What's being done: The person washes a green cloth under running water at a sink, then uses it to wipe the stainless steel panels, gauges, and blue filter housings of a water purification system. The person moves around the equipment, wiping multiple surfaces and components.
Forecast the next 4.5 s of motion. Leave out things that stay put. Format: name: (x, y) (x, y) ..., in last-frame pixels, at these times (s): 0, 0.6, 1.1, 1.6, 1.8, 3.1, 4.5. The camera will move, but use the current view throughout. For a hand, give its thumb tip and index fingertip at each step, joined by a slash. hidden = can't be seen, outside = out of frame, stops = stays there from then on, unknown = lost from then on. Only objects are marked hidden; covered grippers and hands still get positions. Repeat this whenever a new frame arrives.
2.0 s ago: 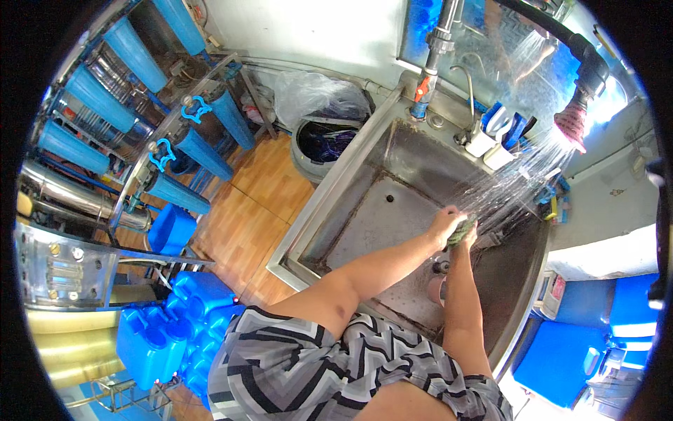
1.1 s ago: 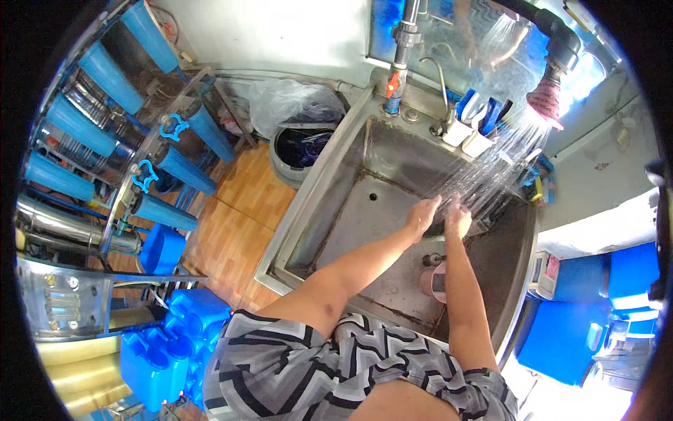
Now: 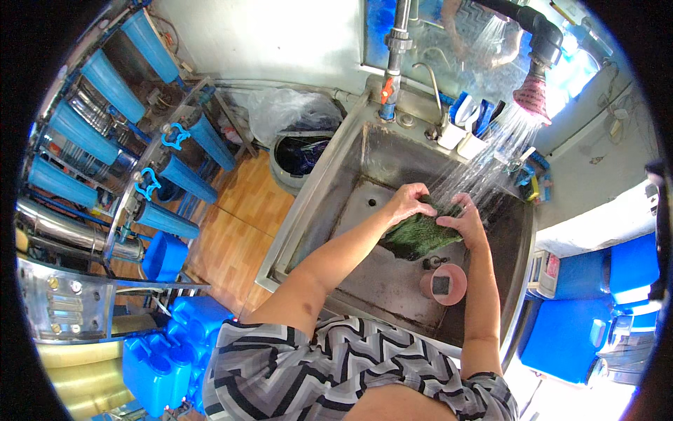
green cloth: (421, 232) (452, 210) (444, 218) (424, 205) (434, 204) hidden hidden
left hand: (435, 213)/(431, 204) (452, 241)/(440, 189) (438, 221)/(443, 205) (415, 182)/(434, 191) (448, 193)/(447, 178) (385, 287)/(384, 290) (402, 114)/(389, 121)
right hand: (437, 221)/(449, 196) (464, 191)/(463, 178) (459, 209)/(440, 214) (439, 202)/(434, 197) (445, 210)/(433, 205) (350, 298)/(351, 295) (400, 264)/(396, 263)

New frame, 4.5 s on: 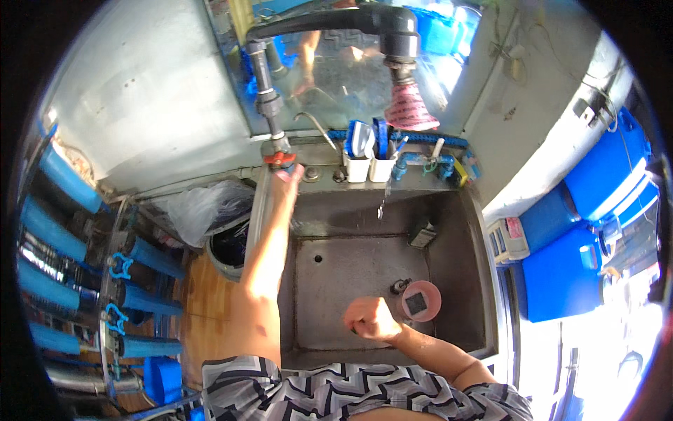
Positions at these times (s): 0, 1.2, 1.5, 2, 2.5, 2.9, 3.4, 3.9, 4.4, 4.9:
green cloth: hidden hidden (363, 317) outside outside outside outside (158, 407) outside outside
left hand: (303, 171)/(295, 182) (367, 293)/(369, 295) (364, 319)/(351, 310) outside outside outside outside outside outside outside
right hand: (357, 320)/(353, 321) (360, 337)/(357, 336) (365, 291)/(361, 288) outside/(261, 414) outside outside outside (163, 398)/(163, 388) outside outside

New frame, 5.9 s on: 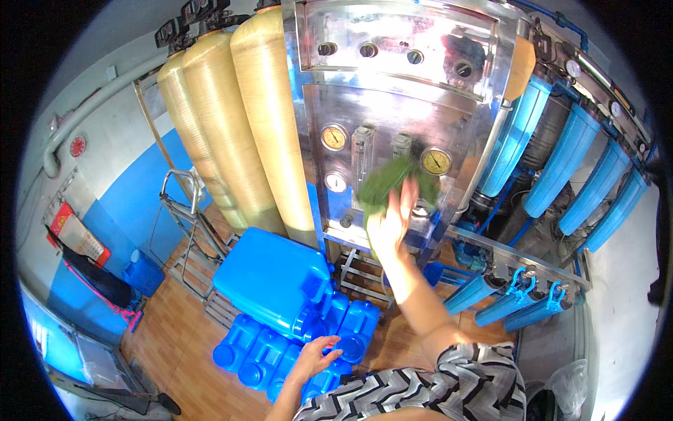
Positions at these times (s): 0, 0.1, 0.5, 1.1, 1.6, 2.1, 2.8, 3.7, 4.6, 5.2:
green cloth: (394, 185) (389, 133) (378, 150) (351, 209) (354, 126) (360, 217) (397, 157) (393, 176) (394, 218) (419, 196)
left hand: (342, 352)/(338, 339) (342, 350)/(337, 336) (345, 350)/(340, 336) (343, 356)/(339, 341) (341, 357)/(334, 342) (325, 364)/(320, 350) (334, 360)/(329, 346) (330, 358)/(326, 344) (344, 358)/(342, 344) (348, 359)/(346, 345)
right hand: (381, 205)/(386, 186) (385, 167)/(389, 147) (370, 166)/(364, 156) (353, 220)/(351, 213) (348, 146)/(360, 126) (348, 224)/(371, 213) (381, 168)/(407, 166) (377, 196)/(381, 190) (403, 217)/(395, 212) (409, 203)/(414, 188)

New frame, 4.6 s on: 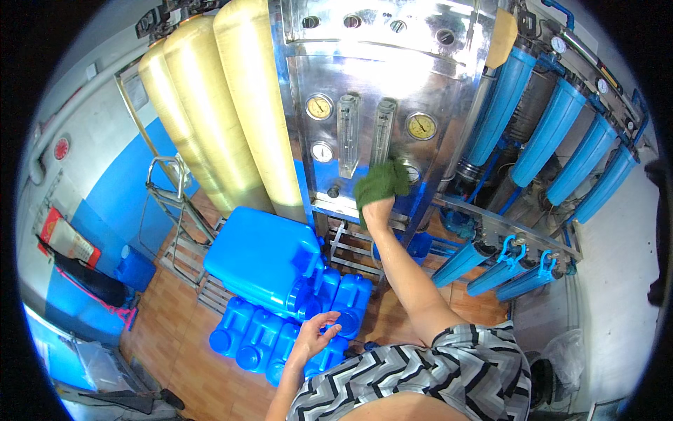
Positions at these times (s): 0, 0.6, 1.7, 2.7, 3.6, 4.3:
green cloth: (382, 183) (405, 163) (303, 60) (402, 48) (330, 71) (437, 71)
right hand: (391, 182)/(383, 177) (396, 170)/(400, 155) (304, 70)/(306, 71) (391, 54)/(386, 46) (311, 67)/(302, 59) (439, 58)/(432, 54)

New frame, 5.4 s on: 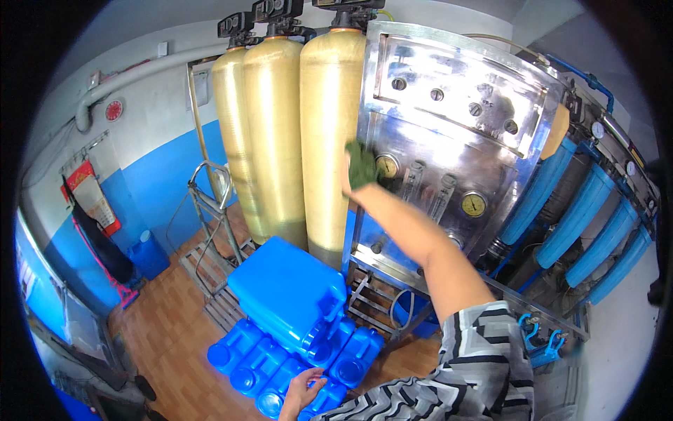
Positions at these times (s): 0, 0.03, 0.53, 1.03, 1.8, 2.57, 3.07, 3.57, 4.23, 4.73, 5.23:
green cloth: (361, 165) (360, 182) (360, 132) (352, 253) (367, 270) (375, 213) (398, 183) (431, 175) (441, 198) (394, 276) (422, 295)
right hand: (344, 171)/(344, 165) (343, 186)/(343, 181) (348, 137)/(359, 113) (342, 253)/(341, 236) (366, 279)/(366, 278) (366, 235)/(365, 217) (376, 208)/(380, 207) (422, 201)/(427, 182) (416, 219)/(421, 209) (386, 289)/(379, 276) (414, 304)/(408, 291)

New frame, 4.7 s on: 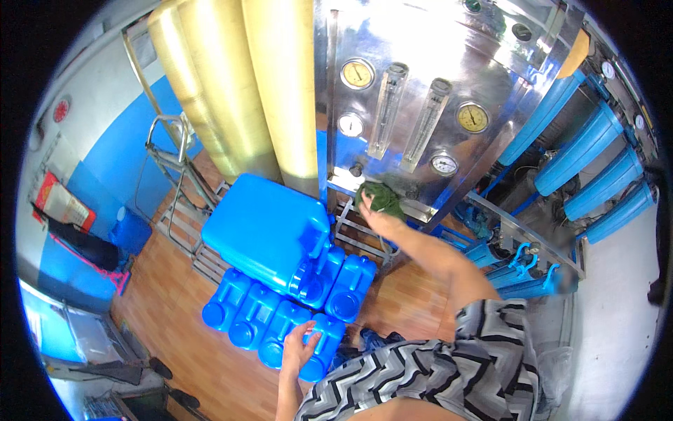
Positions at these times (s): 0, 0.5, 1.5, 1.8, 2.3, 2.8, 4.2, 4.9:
green cloth: (380, 200) (413, 219) (465, 103) (449, 161) (447, 191) (464, 162) (439, 214) (500, 238)
left hand: (319, 335)/(313, 322) (327, 336)/(323, 323) (344, 334)/(342, 320) (340, 336)/(338, 322) (346, 333)/(346, 318) (389, 318)/(387, 305) (400, 317)/(396, 304) (395, 324)/(392, 311)
right hand: (372, 215)/(362, 202) (404, 230)/(397, 216) (446, 129)/(452, 110) (440, 177)/(442, 159) (439, 201)/(458, 190) (455, 179)/(461, 164) (442, 212)/(447, 199) (492, 216)/(495, 211)

